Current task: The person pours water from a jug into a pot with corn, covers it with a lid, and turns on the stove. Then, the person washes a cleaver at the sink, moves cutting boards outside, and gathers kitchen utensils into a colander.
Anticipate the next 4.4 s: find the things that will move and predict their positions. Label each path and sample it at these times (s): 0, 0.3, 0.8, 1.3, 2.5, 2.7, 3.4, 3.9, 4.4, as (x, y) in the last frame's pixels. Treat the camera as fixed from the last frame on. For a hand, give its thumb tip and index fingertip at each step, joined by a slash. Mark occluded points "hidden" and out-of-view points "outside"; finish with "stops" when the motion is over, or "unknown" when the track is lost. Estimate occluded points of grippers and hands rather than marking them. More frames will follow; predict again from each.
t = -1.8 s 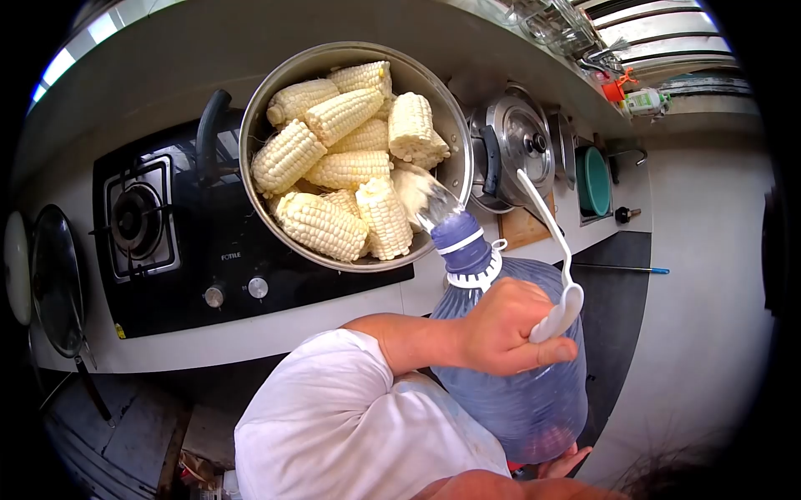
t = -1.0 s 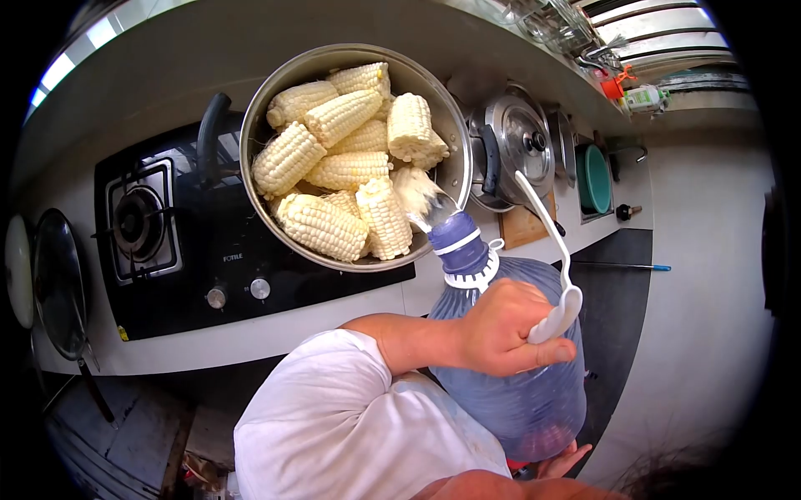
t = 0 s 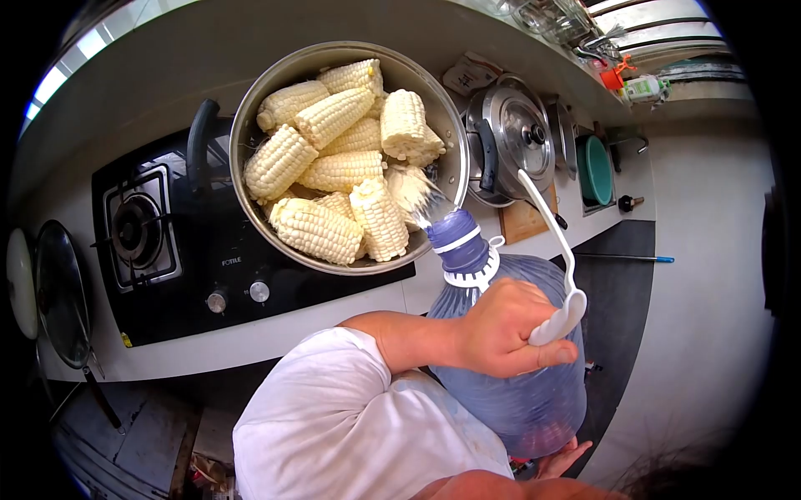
large blue water jug: (511, 346) (510, 345) (509, 348) (490, 333) (428, 381) (447, 381) (387, 317) (377, 328) (382, 325)
white jug cap: hidden hidden hidden hidden (492, 319) (492, 319) (480, 302) (413, 346) (397, 344)
left hand: (565, 360)/(538, 342) (568, 358)/(540, 342) (564, 365)/(539, 348) (578, 418)/(553, 394) (506, 441)/(486, 441) (475, 407)/(456, 407) (410, 348)/(395, 345) (392, 376)/(387, 372) (386, 368)/(386, 364)

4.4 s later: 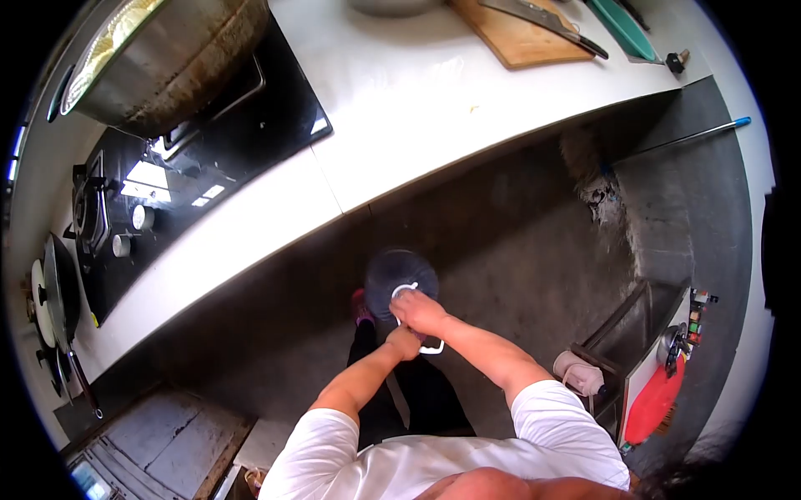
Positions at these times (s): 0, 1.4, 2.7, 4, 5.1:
large blue water jug: (400, 280) (398, 274) (408, 273) (381, 289) (382, 294)
white jug cap: (402, 296) (401, 293) (408, 299) (388, 308) (388, 310)
black-handled cleaver: (538, 19) (538, 19) outside (535, 13) (535, 13)
right hand: (405, 315)/(395, 307) (403, 298)/(400, 279) (586, 28)/(585, 26) (404, 338)/(379, 321) (399, 322)/(399, 285)

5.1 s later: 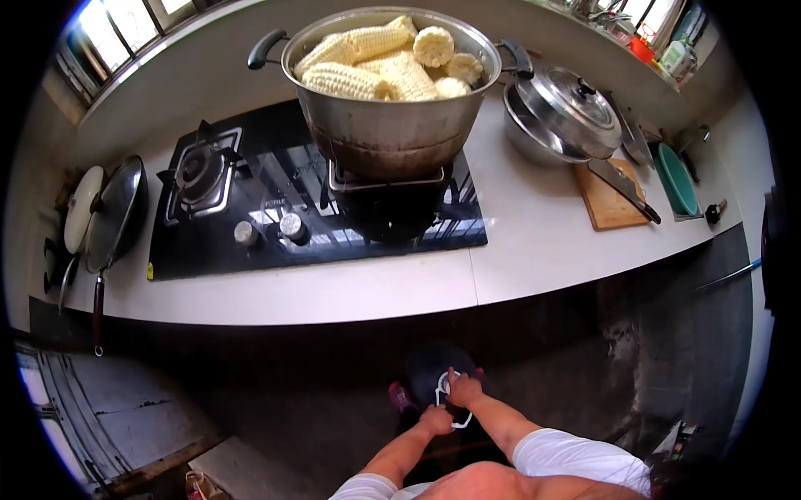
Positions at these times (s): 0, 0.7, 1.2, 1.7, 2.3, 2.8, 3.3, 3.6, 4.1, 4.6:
large blue water jug: (441, 371) (434, 378) (401, 437) outside outside outside outside stops
white jug cap: (449, 384) (449, 397) outside outside outside outside hidden hidden hidden hidden
left hand: (450, 428)/(445, 423) (464, 408)/(460, 404) (427, 460)/(423, 451) outside outside outside outside (204, 496)/(207, 495) (208, 407)/(213, 404) (279, 273)/(290, 270)
right hand: (446, 397)/(454, 368) (500, 374)/(505, 356) (551, 365)/(553, 361) (429, 430)/(436, 419) outside outside outside outside (455, 468)/(464, 452) (633, 129)/(639, 120)

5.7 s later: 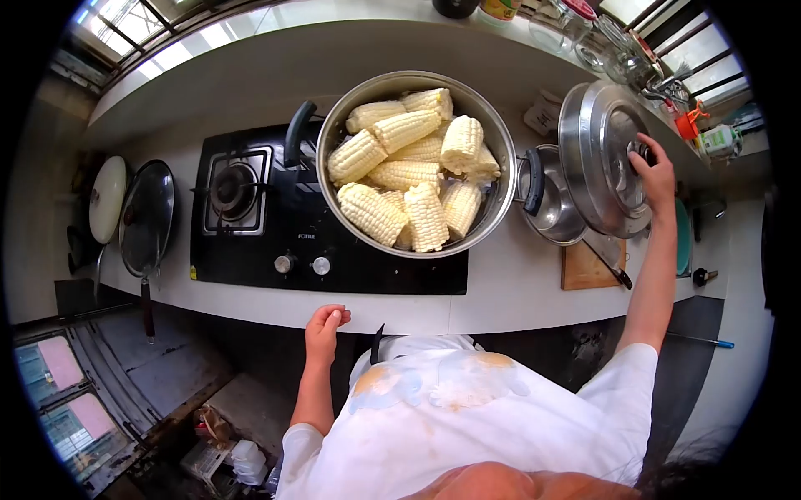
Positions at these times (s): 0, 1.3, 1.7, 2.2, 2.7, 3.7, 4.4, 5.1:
domed steel pot lid with glass center: (611, 159) (422, 150) (436, 148) stops
left hand: (337, 312)/(342, 308) (259, 343)/(263, 339) (277, 362)/(282, 357) (226, 373)/(229, 369) (163, 408)/(156, 408) (142, 359)/(144, 358) (120, 281)/(122, 279) (128, 313)/(122, 308)
right hand: (630, 154)/(635, 136) (416, 143)/(415, 109) (317, 300)/(302, 266) (322, 278)/(316, 258) (276, 297)/(266, 271) (153, 293)/(148, 280) (143, 290)/(135, 284) (145, 293)/(140, 288)

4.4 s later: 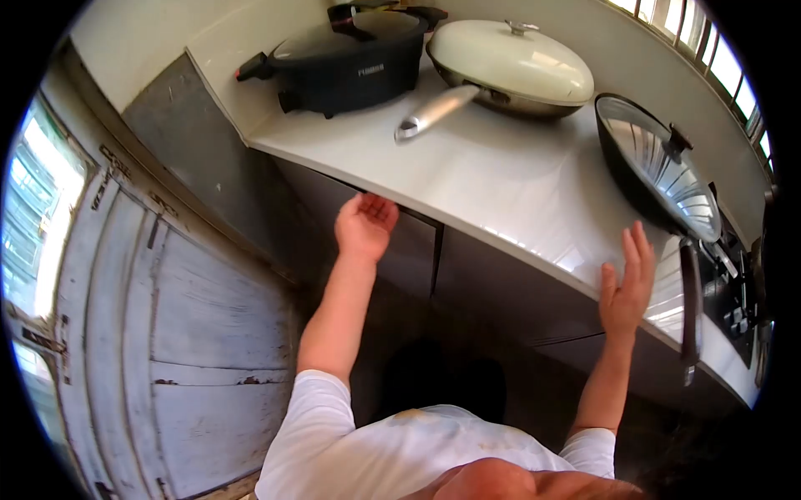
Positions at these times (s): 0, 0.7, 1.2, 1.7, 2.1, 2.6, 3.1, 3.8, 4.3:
gray-brown cabinet door: (382, 244) (742, 336) stops
left hand: (358, 196)/(370, 196) (338, 280)/(327, 255) unknown
right hand: (609, 261)/(627, 232) (601, 271)/(611, 251) (597, 267)/(614, 257) (598, 278)/(613, 276) (599, 279)/(613, 281) (601, 279)/(613, 277) (601, 282)/(611, 281) (623, 306)/(632, 291) (746, 365)/(746, 360)

